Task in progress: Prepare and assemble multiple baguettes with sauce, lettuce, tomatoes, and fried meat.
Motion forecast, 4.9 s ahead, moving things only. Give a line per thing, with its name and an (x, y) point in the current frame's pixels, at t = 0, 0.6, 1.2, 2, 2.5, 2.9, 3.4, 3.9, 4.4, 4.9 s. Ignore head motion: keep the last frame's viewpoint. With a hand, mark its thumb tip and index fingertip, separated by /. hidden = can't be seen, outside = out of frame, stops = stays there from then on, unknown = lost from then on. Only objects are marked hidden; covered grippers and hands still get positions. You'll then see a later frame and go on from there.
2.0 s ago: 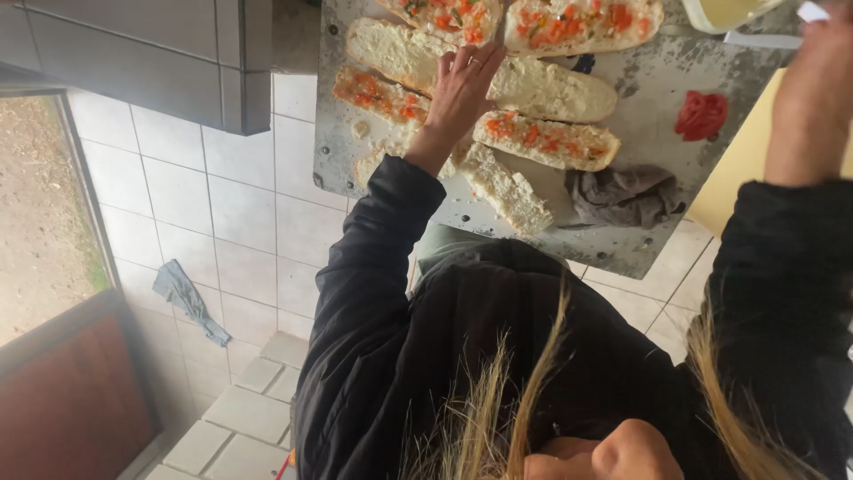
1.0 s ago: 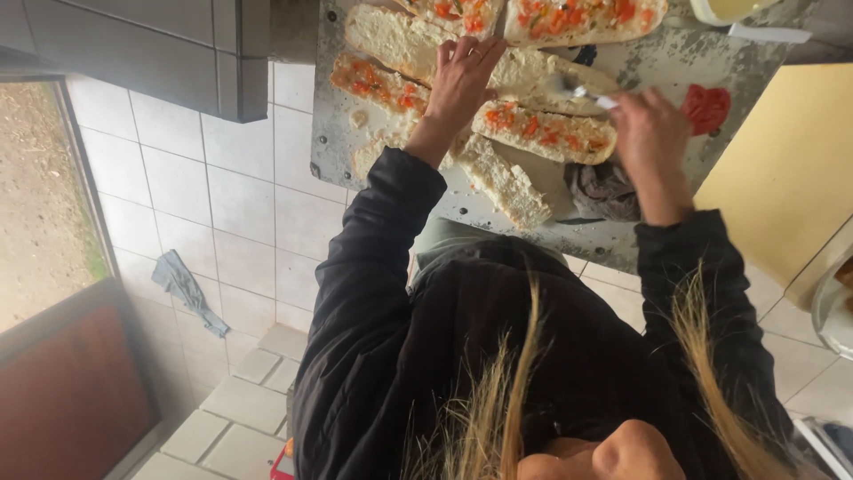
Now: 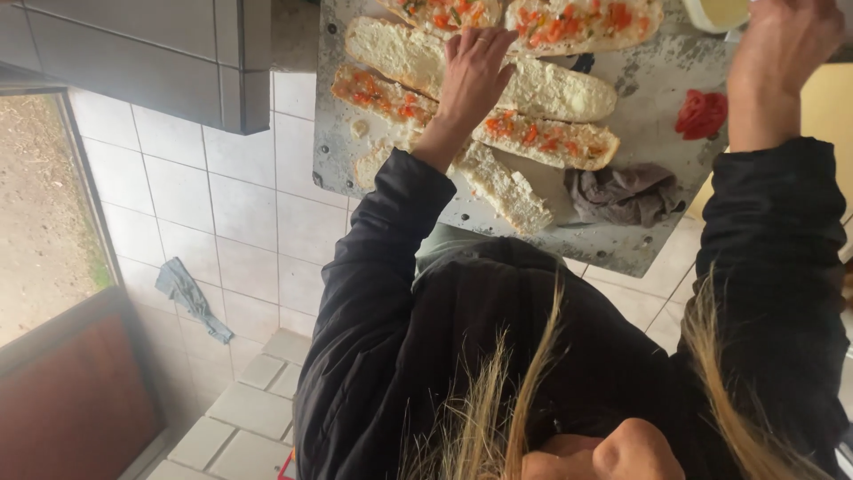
metal spoon with white handle: (654, 100) (655, 97) (532, 186) (590, 176) outside outside (645, 79) (651, 33) (613, 151) outside
plain baguette half: (504, 188) (504, 188) (511, 186) (507, 187) (521, 144) (553, 97) (575, 55) (581, 78) (552, 67) (531, 63)
left hand: (512, 73)/(513, 33) (502, 207)/(500, 198) (515, 197)/(495, 189) (485, 174)/(521, 165) (504, 136)/(545, 125) (524, 92)/(573, 86) (537, 60)/(557, 42) (554, 84)/(601, 68) (523, 80)/(573, 64) (499, 77)/(549, 54)
right hand: outside (689, 128)/(691, 120) (557, 211)/(562, 204) (633, 203)/(638, 188) outside outside (706, 102)/(717, 85) (698, 41)/(702, 30) (653, 155)/(658, 145) outside

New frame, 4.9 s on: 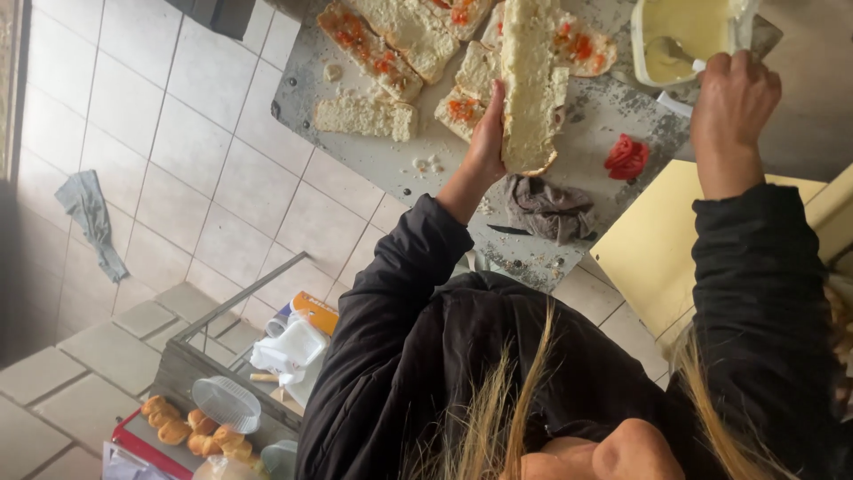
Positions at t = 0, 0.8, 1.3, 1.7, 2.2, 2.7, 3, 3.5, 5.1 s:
metal spoon with white handle: (688, 59) (615, 147) (613, 42) (548, 173) (676, 68) (637, 106) (640, 107) (537, 194) (610, 87)
plain baguette half: (532, 80) (539, 81) (529, 119) (490, 115) (499, 160) (547, 145) (551, 149) (462, 131) (403, 165)
left hand: (494, 82)/(539, 86) (517, 73)/(557, 70) (520, 106)/(563, 111) (477, 113)/(520, 113) (479, 151)/(514, 153) (532, 125)/(572, 139) (534, 131)/(566, 137) (447, 130)/(480, 125) (339, 128)/(312, 74)
right hand: (715, 78)/(724, 79) (653, 165)/(664, 153) (652, 61)/(656, 56) (587, 168)/(591, 164) (709, 79)/(723, 76) (690, 124)/(697, 121) (687, 127)/(683, 128) (570, 190)/(573, 188) (613, 129)/(609, 130)

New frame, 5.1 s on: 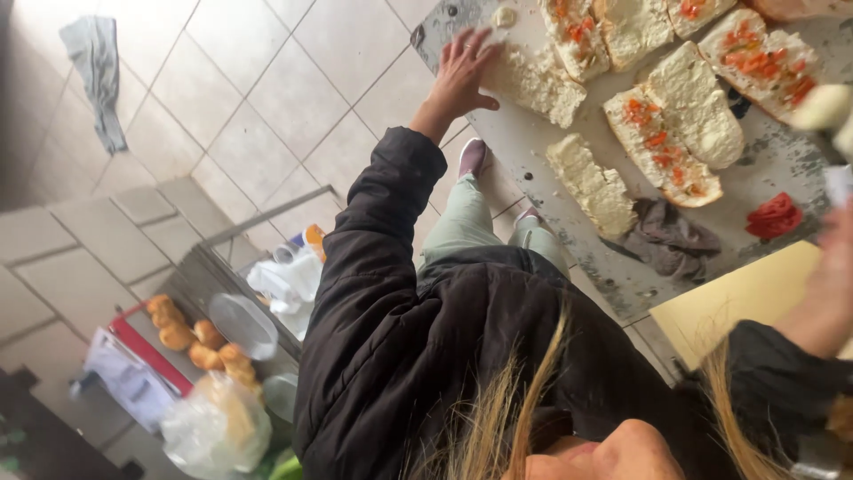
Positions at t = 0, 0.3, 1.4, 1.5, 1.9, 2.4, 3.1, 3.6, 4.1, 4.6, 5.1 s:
metal spoon with white handle: (832, 157) (603, 135) (596, 135) (596, 135) (590, 133) (588, 130) (516, 126) (529, 129) (523, 135) (518, 123) (585, 139)
plain baguette half: (533, 80) (536, 89) (519, 97) (518, 99) (516, 97) (519, 97) (530, 103) stops
left hand: (495, 107)/(497, 44) (494, 113)/(498, 67) (552, 119)/(549, 110) (551, 118)/(550, 111) (465, 140)/(460, 136) (469, 95)/(467, 93) (466, 97)/(480, 86) stops
right hand: (813, 204)/(805, 203) (626, 153)/(623, 152) (616, 151)/(615, 151) (616, 152)/(614, 151) (614, 148)/(613, 147) (603, 155)/(604, 148) (541, 147)/(545, 144) (547, 153)/(550, 150) (559, 158)/(562, 157) (537, 147)/(541, 145) (595, 164)/(599, 161)

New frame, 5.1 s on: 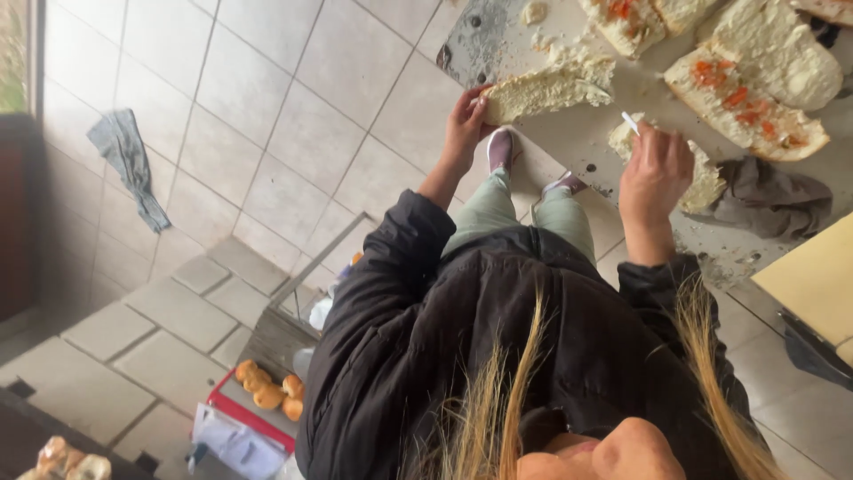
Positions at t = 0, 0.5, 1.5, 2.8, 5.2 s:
metal spoon with white handle: (622, 115) (570, 125) (686, 154) outside outside
plain baguette half: (548, 91) (553, 96) (575, 126) (662, 124) (662, 124)
narrow baguette half with diced tomato: (622, 21) (622, 21) (622, 21) (623, 55) (633, 63)
left hand: (484, 104)/(490, 93) (487, 112)/(494, 100) (491, 103)/(499, 96) (566, 2)/outside (570, 21)/(577, 4)
right hand: (641, 137)/(645, 132) (589, 149)/(587, 150) (706, 182)/(714, 181) outside outside

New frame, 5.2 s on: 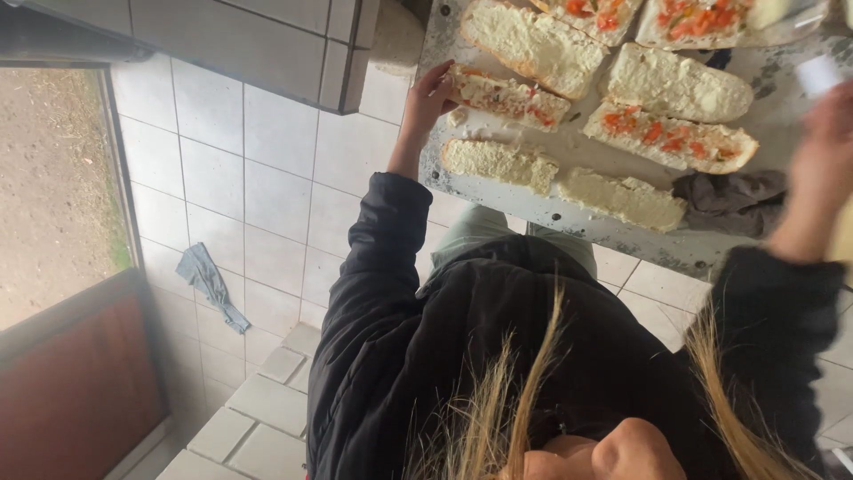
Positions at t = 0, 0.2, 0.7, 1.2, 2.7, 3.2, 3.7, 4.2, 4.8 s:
metal spoon with white handle: (804, 53) (598, 120) (543, 139) (582, 131) (606, 149) (762, 153) (806, 122) (845, 96) (710, 199)
narrow baguette half with diced tomato: (508, 97) (509, 99) (507, 105) (510, 111) (468, 113) stops
left hand: (449, 81)/(452, 64) (450, 82)/(455, 65) (444, 86)/(453, 72) (450, 95)/(457, 79) (554, 165)/(557, 103) (553, 159)/(559, 109) (553, 158)/(559, 114) (556, 169)/(567, 121) (558, 171)/(564, 129)
right hand: (775, 128)/(783, 120) (636, 147)/(640, 146) (567, 149)/(570, 145) (621, 156)/(625, 153) (637, 166)/(639, 160) (808, 198)/(806, 196) outside outside (727, 241)/(725, 236)

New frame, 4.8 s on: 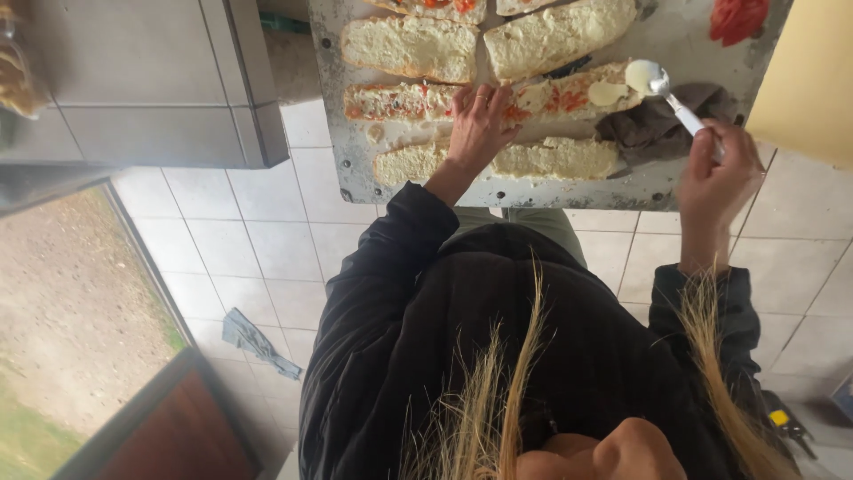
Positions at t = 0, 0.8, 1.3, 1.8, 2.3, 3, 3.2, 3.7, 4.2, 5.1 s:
metal spoon with white handle: (674, 104) (656, 105) (719, 20) outside outside outside outside outside outside outside
wide baguette half with diced tomato: (437, 7) (437, 7) (437, 7) (437, 7) (437, 7) (437, 7) (437, 7) (437, 7) (437, 7) outside
left hand: (518, 127)/(507, 85) (514, 133)/(504, 86) (539, 80)/(520, 40) (552, 28)/outside (548, 36)/outside (548, 31)/outside (547, 33)/outside (543, 38)/outside (544, 38)/outside (473, 24)/outside
right hand: (704, 140)/(702, 136) (689, 132)/(681, 137) outside outside (652, 13)/(657, 8) (748, 17)/(747, 16) outside outside (701, 30)/(700, 29) outside

